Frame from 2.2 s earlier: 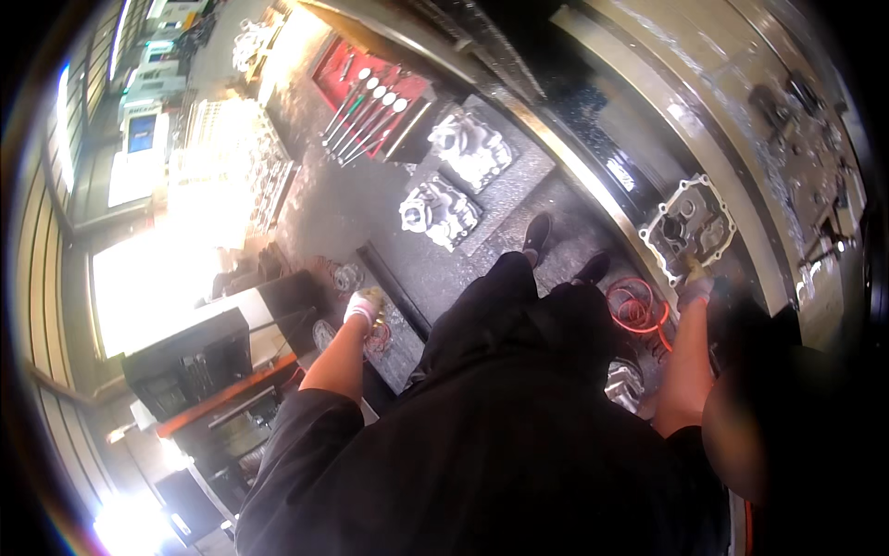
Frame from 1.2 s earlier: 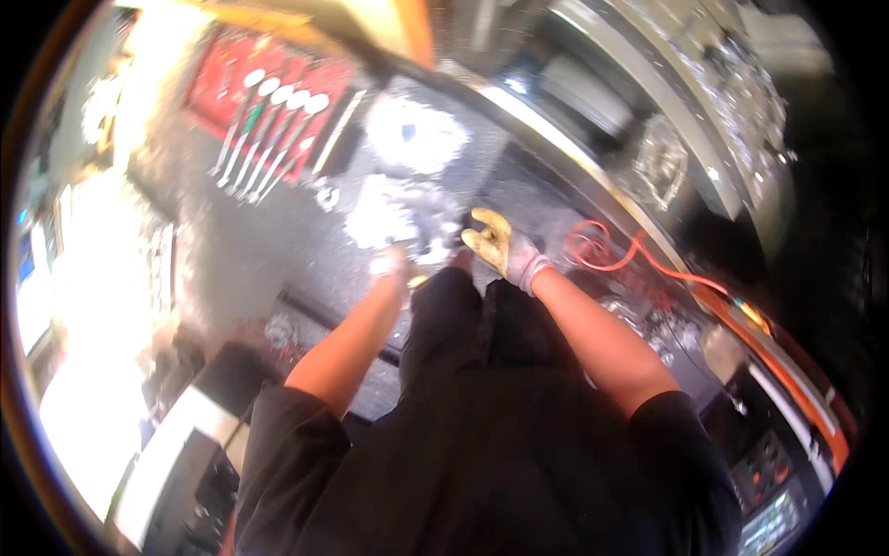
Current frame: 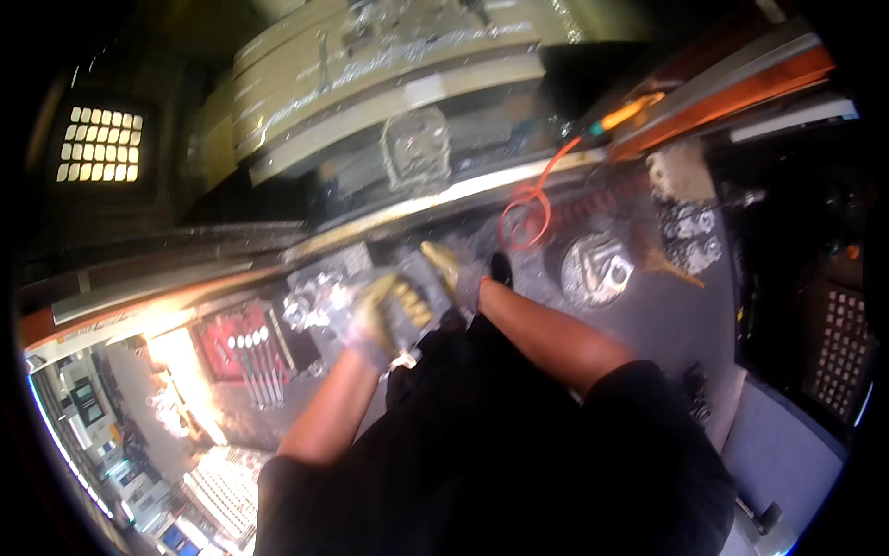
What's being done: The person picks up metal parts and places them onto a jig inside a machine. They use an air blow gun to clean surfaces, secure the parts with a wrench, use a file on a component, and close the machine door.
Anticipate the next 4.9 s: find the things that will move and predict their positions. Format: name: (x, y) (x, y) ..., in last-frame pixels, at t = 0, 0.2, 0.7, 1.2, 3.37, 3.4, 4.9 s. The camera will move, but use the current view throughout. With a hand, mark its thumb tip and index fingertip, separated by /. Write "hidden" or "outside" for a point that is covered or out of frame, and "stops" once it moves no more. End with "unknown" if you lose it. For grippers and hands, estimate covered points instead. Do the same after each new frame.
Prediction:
gray aluminum housing casting: (396, 299) (403, 296) (372, 302) (382, 310) (373, 430) stops
orange air blow gun with red hose: (626, 113) (626, 113) (553, 134) (428, 317) outside outside (466, 43)
left hand: (393, 271)/(396, 293) (367, 278)/(387, 284) (369, 277)/(399, 273) (403, 282)/(425, 284) (347, 449)/(354, 438) (348, 450)/(354, 438) (354, 444)/(362, 436)
right hand: (428, 255)/(419, 243) (548, 170)/(537, 179) (512, 173)/(512, 179) (455, 329)/(453, 283) outside outside (466, 55)/(470, 75)

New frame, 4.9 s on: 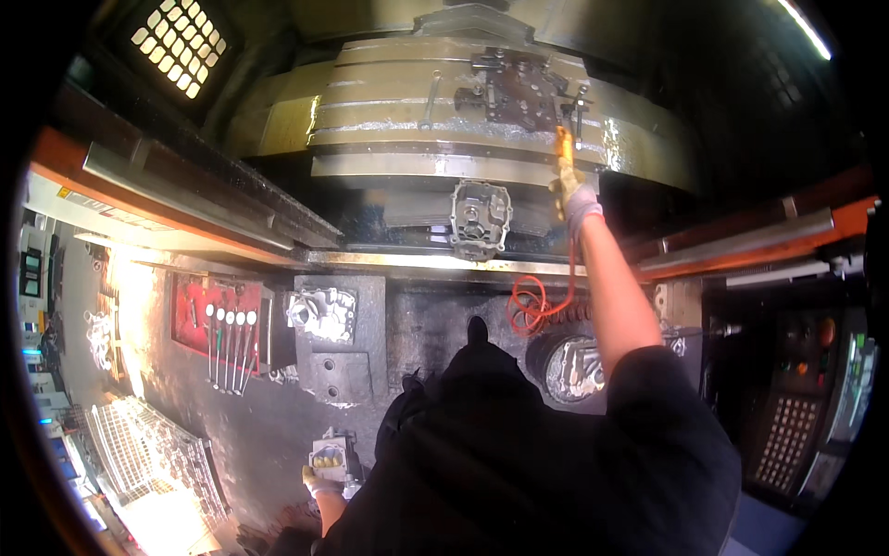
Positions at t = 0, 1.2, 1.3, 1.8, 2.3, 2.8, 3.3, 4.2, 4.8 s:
gray aluminum housing casting: (335, 459) (314, 433) (315, 430) (323, 417) (327, 423) (347, 452) (361, 480) (320, 444) (324, 451)
orange air blow gun with red hose: (565, 153) (591, 177) (602, 191) (600, 243) (591, 216) (606, 135) (579, 70) (561, 236) (543, 283)
left hand: (304, 465)/(315, 460) (283, 437)/(295, 431) (283, 432)/(295, 426) (288, 411)/(303, 410) (290, 422)/(302, 417) (308, 455)/(319, 444) (328, 489)/(336, 478) (289, 450)/(300, 445) (292, 453)/(306, 447)
right hand: (559, 162)/(551, 177) (587, 185)/(589, 187) (597, 197)/(591, 206) (603, 261)/(589, 261) (601, 232)/(582, 239) (616, 140)/(599, 157) (581, 68)/(574, 86) (562, 246)/(545, 251) (543, 301)/(543, 301)

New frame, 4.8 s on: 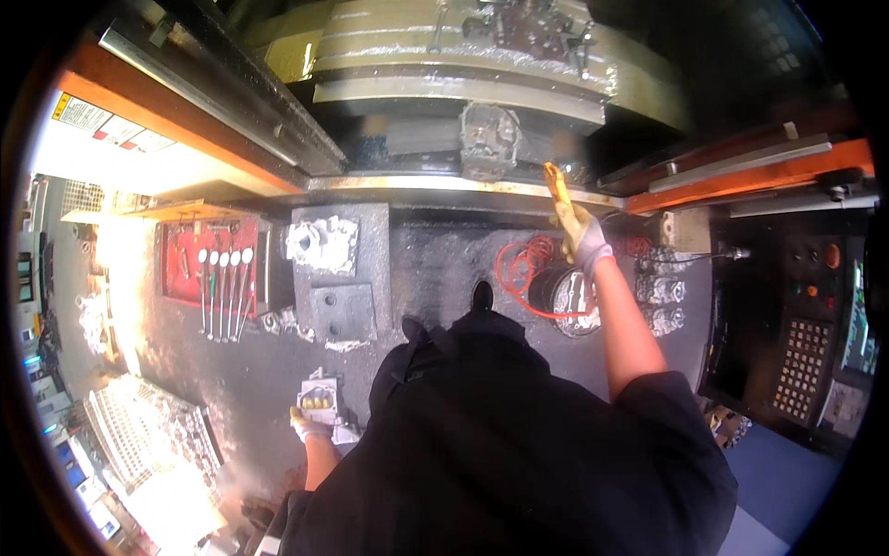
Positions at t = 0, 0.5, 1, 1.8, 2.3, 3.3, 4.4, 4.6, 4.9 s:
gray aluminum housing casting: (325, 400) (341, 420) (336, 397) (339, 412) (357, 437) (345, 407) (281, 361) (282, 365) (286, 370)
orange air blow gun with red hose: (557, 188) (523, 184) (553, 220) (568, 174) (549, 145) (539, 194) (475, 269) (486, 275) (492, 279)
left hand: (292, 406)/(306, 397) (306, 422)/(321, 410) (301, 401)/(316, 390) (301, 417)/(315, 406) (323, 452)/(335, 439) (306, 414)/(322, 403) (272, 389)/(254, 374) (262, 388)/(252, 378) (258, 391)/(262, 379)
right hand: (559, 204)/(556, 209) (528, 200)/(531, 208) (559, 236)/(557, 237) (569, 187)/(569, 201) (547, 152)/(547, 170) (545, 205)/(544, 221) (487, 264)/(499, 284) (497, 278)/(508, 290) (508, 281)/(510, 297)

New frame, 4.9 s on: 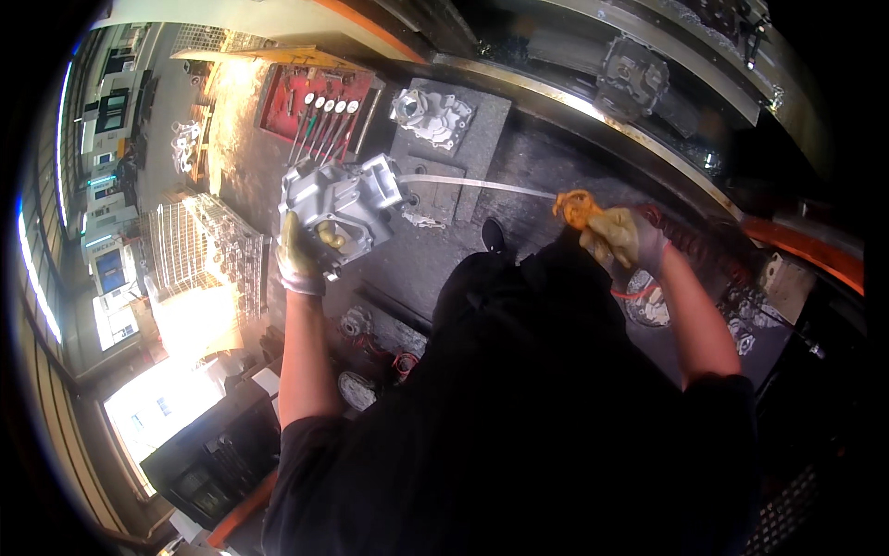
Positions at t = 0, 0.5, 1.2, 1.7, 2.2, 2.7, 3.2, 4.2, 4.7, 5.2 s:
gray aluminum housing casting: (339, 211) (346, 223) (345, 200) (377, 165) (518, 61) (547, 22) (533, 1) outside hidden outside
orange air blow gun with red hose: (579, 211) (588, 186) (601, 200) (678, 210) (761, 185) (779, 213) (801, 197) hidden hidden (795, 189)
left hand: (303, 221)/(313, 212) (312, 239)/(314, 234) (313, 217)/(329, 239) (337, 157)/(350, 176) (521, 65)/(508, 71) (557, 16)/(542, 24) (538, 27)/(529, 29) outside outside outside
right hand: (593, 221)/(589, 240) (594, 180)/(598, 211) (591, 202)/(591, 234) (649, 216)/(645, 240) (719, 216)/(715, 212) (742, 220)/(752, 222) (748, 194)/(757, 204) outside unknown

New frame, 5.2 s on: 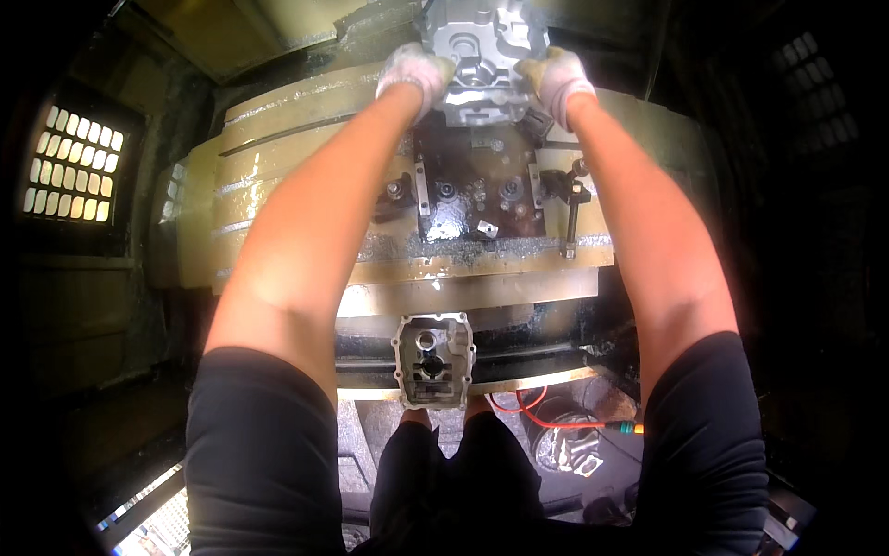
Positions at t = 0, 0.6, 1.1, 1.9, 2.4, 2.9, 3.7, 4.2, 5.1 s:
gray aluminum housing casting: (485, 56) (472, 64) (473, 61) (458, 65) (470, 57) (480, 72) (468, 33) (455, 53) (462, 60)
left hand: (446, 72)/(425, 69) (441, 64)/(431, 78) (442, 73)/(420, 65) (412, 89)/(399, 86) (428, 75)/(424, 55) (445, 91)/(434, 90) (464, 54)/(436, 55) (398, 138)/(392, 103) (426, 127)/(422, 93)
right hand: (512, 84)/(517, 69) (500, 77)/(510, 79) (509, 95)/(508, 80) (521, 137)/(529, 115) (508, 122)/(503, 94) (530, 114)/(517, 100) (496, 53)/(490, 26) (469, 58)/(478, 36) (475, 60)/(482, 42)

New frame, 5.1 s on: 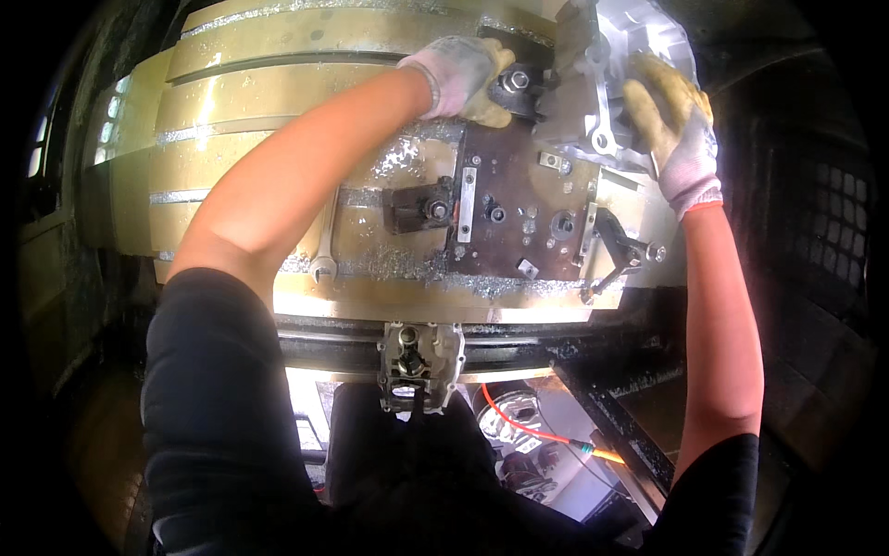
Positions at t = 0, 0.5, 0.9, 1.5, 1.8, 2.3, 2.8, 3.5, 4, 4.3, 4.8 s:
machined aluminum housing casting: (420, 367) (420, 367) (420, 367) (420, 367) (433, 372) (506, 452) (527, 409) (547, 261) (546, 247) (551, 244) (561, 244)
gray aluminum housing casting: (615, 81) (627, 100) (618, 183) stops
left hand: (500, 114)/(503, 59) (531, 91)/(512, 75) (518, 84)/(508, 70) (374, 384)/(362, 356) (408, 394)/(400, 370) (477, 466)/(489, 445) (450, 428)/(440, 398) (530, 255)/(525, 234) (530, 242)/(520, 222) (538, 248)/(523, 217) (536, 253)/(518, 232)
right hand: (630, 90)/(641, 65) (632, 89)/(649, 64) (646, 78)/(658, 46) (492, 318)/(482, 308) (499, 323)/(476, 320) (532, 487)/(553, 443) (576, 404)/(577, 381) (620, 205)/(612, 207) (615, 198)/(607, 201) (616, 200)/(608, 201) (611, 187)/(606, 195)

